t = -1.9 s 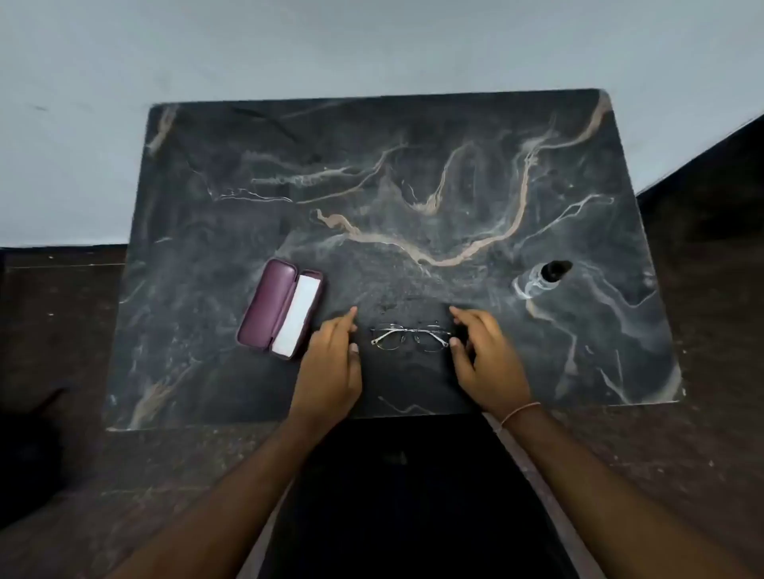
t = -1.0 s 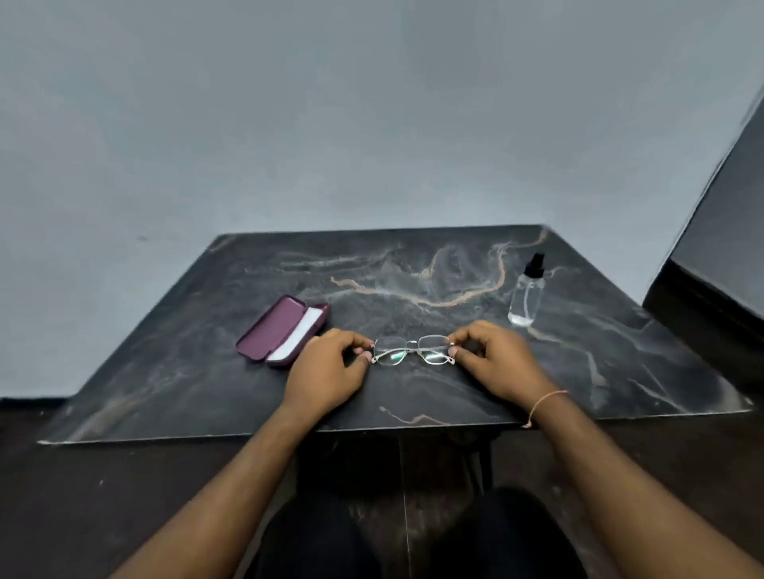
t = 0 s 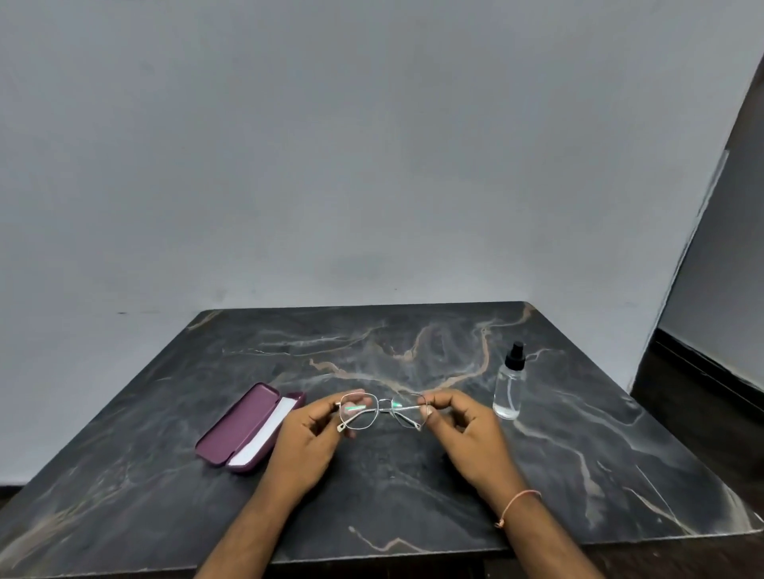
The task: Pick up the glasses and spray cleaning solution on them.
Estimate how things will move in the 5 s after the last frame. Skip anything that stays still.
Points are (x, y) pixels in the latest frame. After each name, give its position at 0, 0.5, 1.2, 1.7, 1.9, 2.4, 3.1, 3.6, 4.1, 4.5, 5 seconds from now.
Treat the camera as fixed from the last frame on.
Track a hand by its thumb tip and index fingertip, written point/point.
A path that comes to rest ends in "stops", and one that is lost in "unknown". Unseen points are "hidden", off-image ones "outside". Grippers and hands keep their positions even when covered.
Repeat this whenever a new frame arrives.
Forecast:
thin metal-framed eyeglasses: (383, 411) (385, 407) (387, 408) (392, 406) (394, 405) (399, 416) (398, 452) (398, 452) (398, 452) (400, 451) (414, 434)
left hand: (350, 408)/(362, 395) (349, 405)/(360, 382) (338, 412)/(344, 364) (339, 418)/(348, 365) (339, 418)/(348, 366) (349, 424)/(367, 389) (346, 452)/(367, 438) (343, 457)/(364, 436) (348, 463)/(357, 420) (351, 460)/(369, 436) (370, 432)/(384, 429)
right hand: (423, 408)/(419, 401) (426, 405)/(422, 395) (430, 407)/(427, 392) (435, 404)/(434, 396) (440, 405)/(436, 390) (453, 412)/(436, 408) (452, 435)/(438, 439) (503, 403)/(516, 378) (491, 379)/(536, 334) (503, 374)/(544, 335) (501, 392)/(532, 348)

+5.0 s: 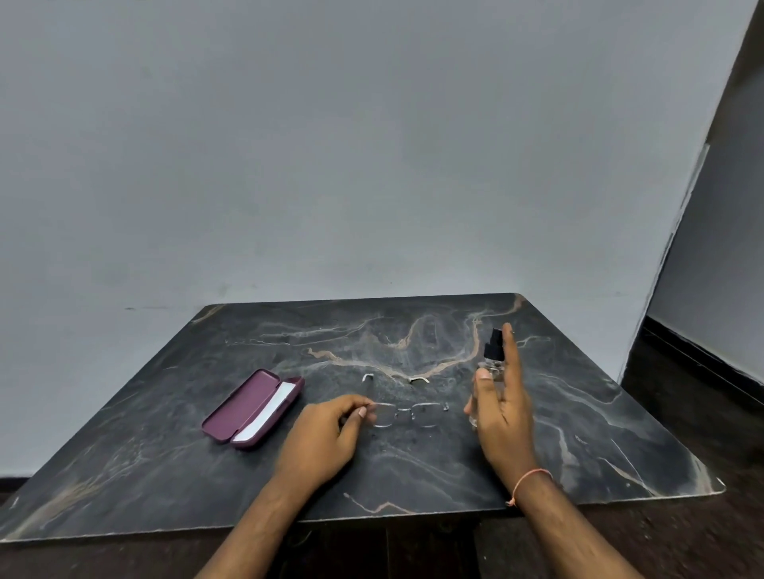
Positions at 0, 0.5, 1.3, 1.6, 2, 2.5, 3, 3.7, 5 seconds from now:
thin metal-framed eyeglasses: (403, 412) (402, 367) (390, 361) (392, 367) (388, 367) (389, 365) (389, 363) (391, 363) (385, 358)
clear spray bottle with black nozzle: (488, 374) (402, 407) (402, 411) (412, 407) (440, 390) (442, 388) (457, 387) (447, 411) (438, 412)
left hand: (362, 410)/(375, 406) (354, 386)/(363, 375) (356, 380)/(358, 367) (359, 383)/(359, 370) (353, 384)/(354, 370) (353, 385)/(353, 371) (351, 383)/(352, 369) (351, 380)/(355, 366) (346, 376)/(350, 363)
right hand: (482, 370)/(508, 328) (387, 407)/(386, 356) (390, 406)/(388, 359) (396, 403)/(397, 357) (422, 386)/(434, 343) (425, 382)/(437, 341) (445, 370)/(458, 338) (433, 384)/(422, 396) (435, 384)/(435, 354)

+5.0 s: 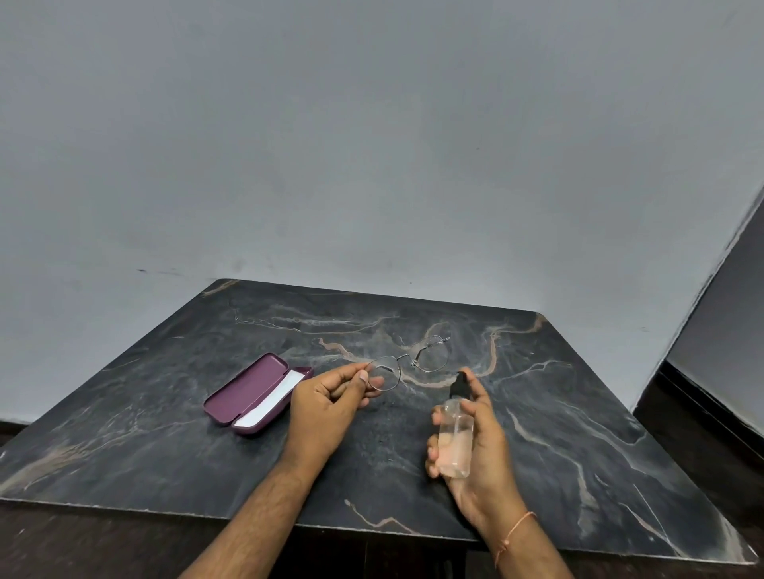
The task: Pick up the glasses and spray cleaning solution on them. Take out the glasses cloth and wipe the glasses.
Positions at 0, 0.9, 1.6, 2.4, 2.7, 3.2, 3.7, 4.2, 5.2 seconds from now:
thin metal-framed eyeglasses: (406, 363) (412, 378) (415, 415) (410, 415) (412, 424) (398, 423) stops
clear spray bottle with black nozzle: (456, 430) (504, 395) stops
white cleaning cloth: (270, 400) (270, 400) (270, 400) (270, 400) (270, 400) (270, 400) (270, 400) (270, 400) (260, 413)
left hand: (362, 376)/(368, 362) (368, 384)/(370, 368) (362, 405)/(369, 391) (358, 406)/(365, 394) (362, 417)/(370, 408) (363, 428)/(371, 403) (257, 402)/(246, 379) (271, 421)/(255, 390) (277, 432)/(255, 386)
right hand: (456, 398)/(460, 367) (512, 385)/(559, 360) (460, 404)/(439, 388) (450, 413)/(436, 393) (455, 419)/(441, 393) (455, 430)/(439, 389) (444, 420)/(436, 390) (295, 386)/(297, 377) (284, 397)/(288, 397)

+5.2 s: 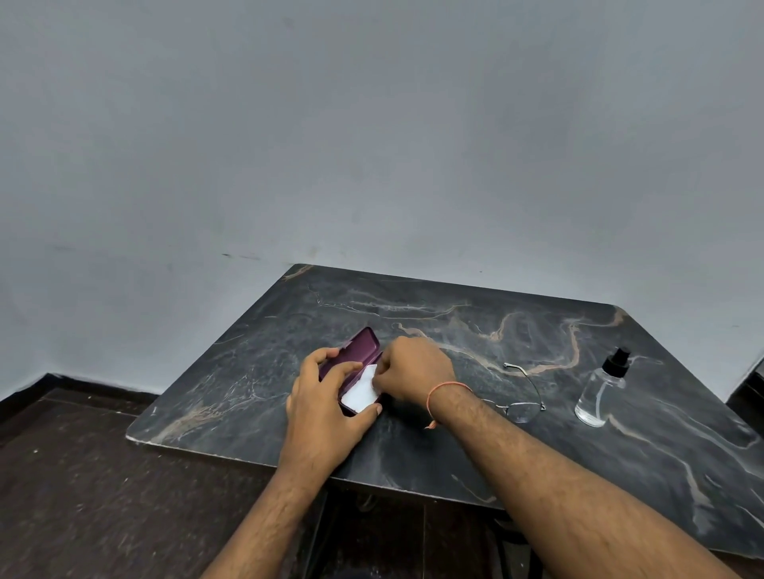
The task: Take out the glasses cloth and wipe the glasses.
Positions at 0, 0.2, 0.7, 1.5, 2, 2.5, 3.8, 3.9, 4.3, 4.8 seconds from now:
white cleaning cloth: (362, 389) (381, 372) (501, 412) (510, 420) (504, 425) (504, 423) (492, 417) (490, 417) (491, 419) (502, 429)
left hand: (385, 407)/(362, 364) (380, 400)/(360, 364) (374, 389)/(355, 366) (496, 428)/(491, 405) (488, 431)/(494, 397) (493, 425)/(492, 397) (475, 406)/(476, 403) (471, 406)/(477, 397) (477, 407)/(494, 403) (490, 419)/(505, 410)
right hand: (382, 376)/(384, 376) (403, 362)/(401, 362) (519, 411)/(519, 404) (524, 420)/(522, 401) (516, 425)/(521, 392) (512, 429)/(519, 388) (512, 427)/(520, 386) (510, 429)/(516, 387) (502, 434)/(510, 388) (512, 420)/(518, 416)

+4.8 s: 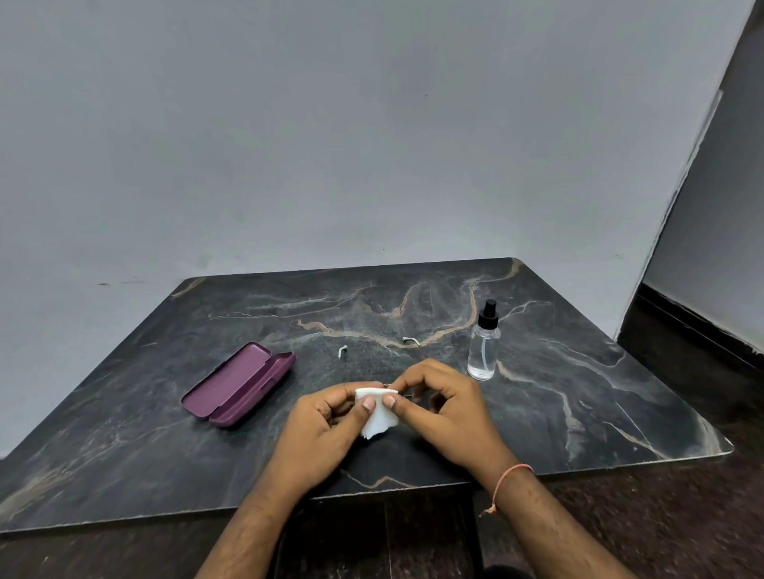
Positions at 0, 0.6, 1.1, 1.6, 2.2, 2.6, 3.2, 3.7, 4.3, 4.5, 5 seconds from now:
thin metal-framed eyeglasses: (384, 383) (384, 383) (385, 392) (406, 353) (396, 334) (397, 332) (390, 326) (387, 324) (389, 318) (394, 321) (400, 325)
white cleaning cloth: (377, 409) (398, 387) (422, 368) (422, 363) (381, 360) (385, 354) (386, 359) (390, 362) (384, 362) (384, 364) (388, 359)
left hand: (368, 401)/(382, 389) (349, 386)/(351, 385) (352, 392)/(357, 375) (374, 372)/(379, 354) (371, 366)/(376, 344) (374, 367)/(379, 346) (362, 361)/(363, 343) (358, 359)/(358, 342) (361, 358)/(361, 349) (364, 361)/(366, 352) (373, 366)/(376, 360)
right hand: (388, 397)/(393, 392) (403, 382)/(403, 371) (427, 363)/(427, 354) (421, 369)/(420, 359) (390, 376)/(380, 354) (395, 369)/(387, 345) (395, 370)/(389, 351) (399, 357)/(389, 355) (389, 357)/(374, 352) stops

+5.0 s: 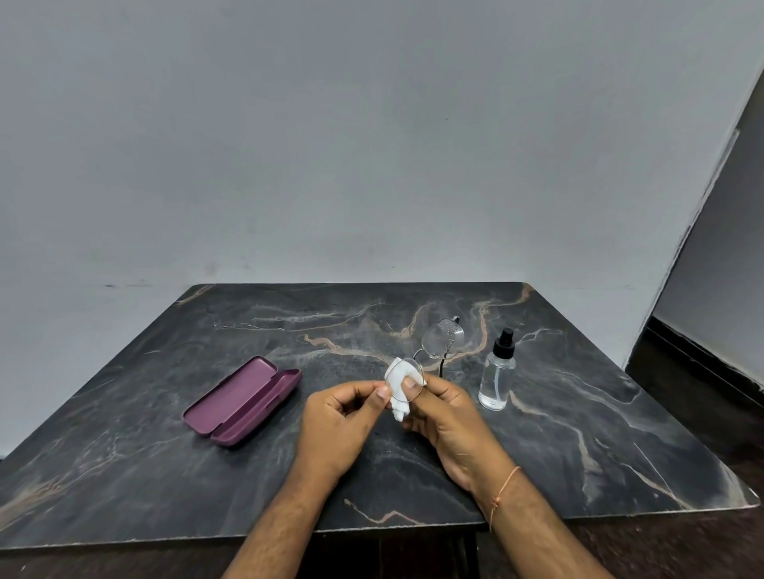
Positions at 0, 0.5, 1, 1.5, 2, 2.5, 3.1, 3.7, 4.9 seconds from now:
thin metal-framed eyeglasses: (425, 357) (425, 357) (435, 364) (430, 363) (427, 367) (438, 370) (433, 374) (419, 363) (422, 364)
white cleaning cloth: (401, 386) (405, 382) (409, 390) (409, 392) (403, 413) (414, 390) (409, 411) (411, 405) (402, 397)
right hand: (402, 380)/(388, 379) (409, 377)/(396, 377) (408, 381)/(398, 374) (414, 384)/(398, 373) (397, 402)/(388, 394) (416, 381)/(405, 374) (407, 399)/(390, 389) (405, 393)/(396, 383) (404, 388)/(391, 380)

